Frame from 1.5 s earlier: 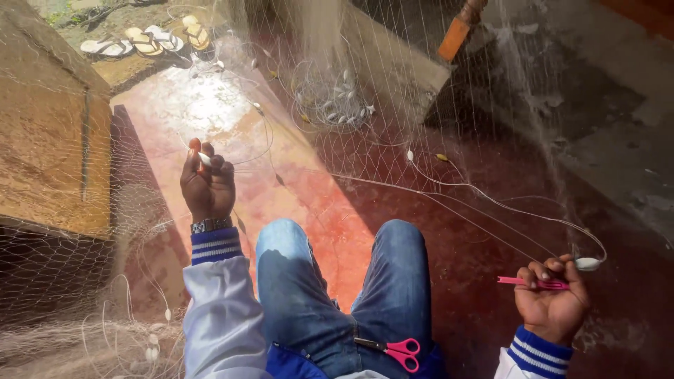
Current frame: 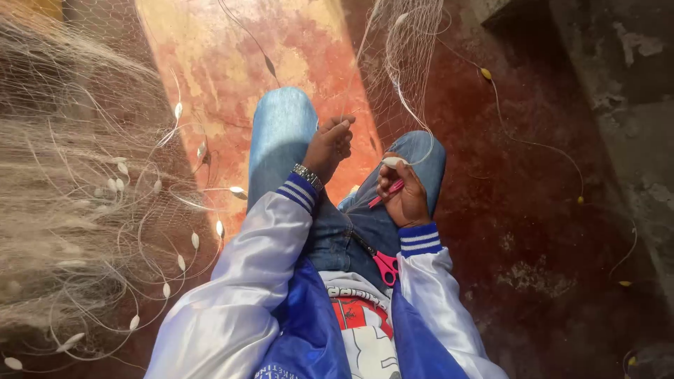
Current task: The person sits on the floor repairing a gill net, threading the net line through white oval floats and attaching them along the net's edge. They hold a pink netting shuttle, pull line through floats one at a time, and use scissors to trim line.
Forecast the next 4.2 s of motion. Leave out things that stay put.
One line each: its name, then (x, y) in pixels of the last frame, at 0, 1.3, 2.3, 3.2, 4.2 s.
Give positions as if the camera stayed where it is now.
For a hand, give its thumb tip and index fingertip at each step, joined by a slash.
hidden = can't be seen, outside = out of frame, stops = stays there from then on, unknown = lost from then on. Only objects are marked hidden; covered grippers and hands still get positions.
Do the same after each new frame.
translucent gill net: (90, 200) (97, 212) (96, 216) (104, 211) (109, 207)
white oval float: (394, 162) (386, 164) (372, 149) (343, 128) (339, 128)
left hand: (349, 122)/(352, 119) (381, 162)/(382, 150) (378, 160)/(379, 154) (351, 134)/(349, 135) (353, 135)/(352, 133)
right hand: (401, 162)/(388, 155) (382, 170)/(382, 160) (396, 164)/(392, 159) (411, 162)/(396, 157) (412, 162)/(397, 158)

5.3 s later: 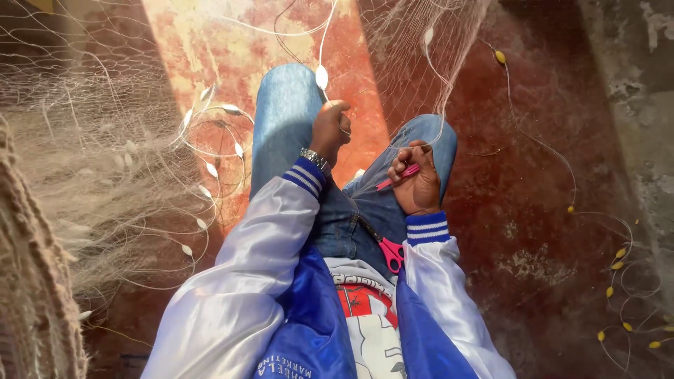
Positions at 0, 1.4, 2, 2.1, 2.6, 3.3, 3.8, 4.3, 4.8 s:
translucent gill net: (105, 184) (96, 215) (95, 225) (95, 225) (98, 226) (95, 224) stops
white oval float: (321, 77) (250, 97) stops
left hand: (342, 105)/(346, 105) (387, 136)/(393, 139) (365, 114)/(371, 117) (355, 107)/(360, 109) (391, 133)/(388, 132) (390, 143)/(386, 149) (394, 146)/(392, 149) stops

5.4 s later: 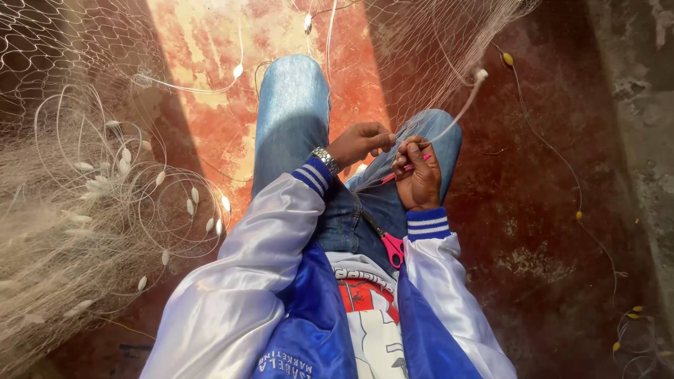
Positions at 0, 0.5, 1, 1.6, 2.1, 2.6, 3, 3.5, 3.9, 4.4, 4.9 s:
pink netting shuttle: (404, 169) (407, 169) (403, 170) (402, 170) (403, 167) (441, 167) (457, 184) (460, 199) (469, 193) (440, 194) (433, 191)
translucent gill net: (84, 216) (90, 214) (85, 211) (84, 208) (72, 200) (144, 97) (172, 63) (191, 75) (193, 78) (194, 59) (179, 36)
white oval float: (480, 76) (480, 76) (480, 76) (480, 76) (480, 76) (535, 167) (558, 183) (567, 195) (574, 193) (529, 188) (467, 157)
left hand: (392, 138)/(390, 144) (393, 131)/(397, 132) (353, 94)/(356, 98) (354, 87)/(354, 90) (389, 113)/(396, 121) (287, 48)/(295, 46) (271, 36)/(283, 35) (281, 23)/(295, 19) (385, 78)/(380, 54) (434, 142)/(442, 140) (415, 117)/(412, 128)
right hand: (412, 143)/(413, 141) (410, 145)/(411, 142) (417, 144)/(417, 142) (413, 144)/(414, 140) (413, 143)/(417, 138) (469, 150)/(474, 149) (477, 161)/(475, 158) (486, 173)/(471, 165) (481, 168)/(469, 172) (454, 168)/(451, 159) (457, 167)/(448, 154)

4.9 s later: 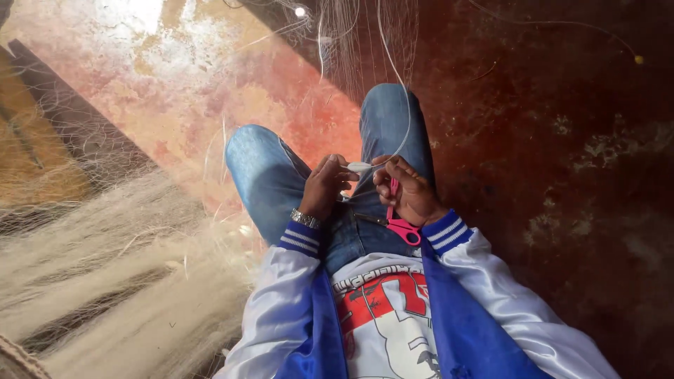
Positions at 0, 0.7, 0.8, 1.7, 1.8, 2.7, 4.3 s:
translucent gill net: (126, 268) (115, 260) (116, 262) (116, 261) (116, 261) (124, 272) (138, 284)
white oval float: (358, 166) (338, 163) (334, 164) (298, 157) (298, 158) (266, 127) hidden
left hand: (334, 156)/(343, 163) (340, 165)/(351, 159) (334, 163)/(348, 163) (299, 156)/(309, 160) (297, 155)/(309, 158) (294, 156)/(303, 163) (249, 180)/(259, 179)
right hand: (389, 164)/(378, 160) (374, 168)/(364, 166) (383, 161)/(373, 152) (385, 165)/(380, 162) (384, 165)/(379, 163) (392, 160)/(386, 159) (384, 156)/(377, 152)

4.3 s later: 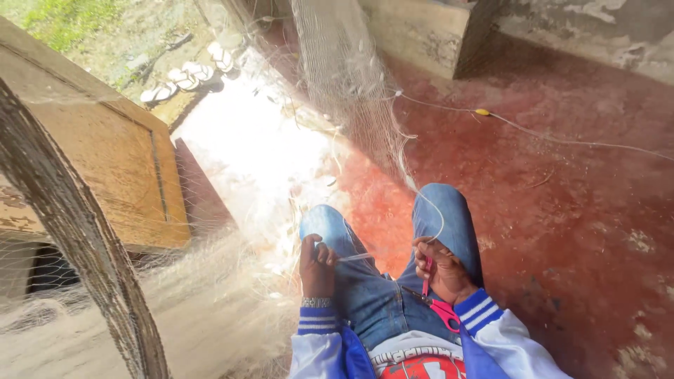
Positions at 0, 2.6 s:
translucent gill net: (200, 295) (185, 259)
left hand: (309, 238)/(316, 239) (337, 234)/(354, 230)
right hand: (421, 245)/(416, 241) (402, 264)/(401, 258)

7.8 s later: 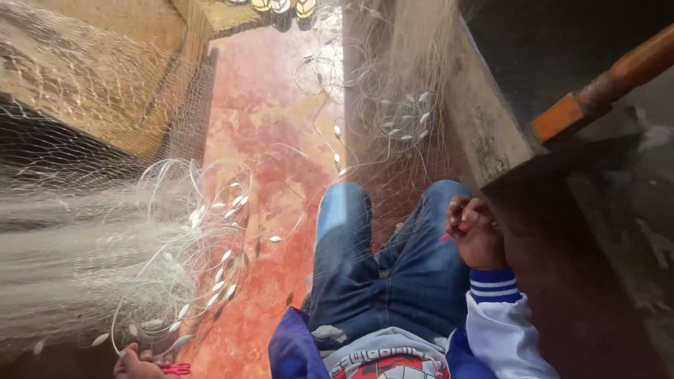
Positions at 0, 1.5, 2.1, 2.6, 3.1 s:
pink netting shuttle: (456, 231) hidden (439, 278) (381, 240) (426, 289)
translucent gill net: (116, 247) (120, 301) (117, 311) (126, 301) (130, 288)
left hand: (136, 343)/(142, 340) (373, 288)/(359, 257) (349, 299)/(360, 303) (310, 372)/(323, 363) (265, 313)/(277, 303)
right hand: (466, 217)/(467, 222) (403, 306)/(397, 294) (416, 264)/(428, 234) (378, 204)/(377, 216) (432, 264)/(431, 270)

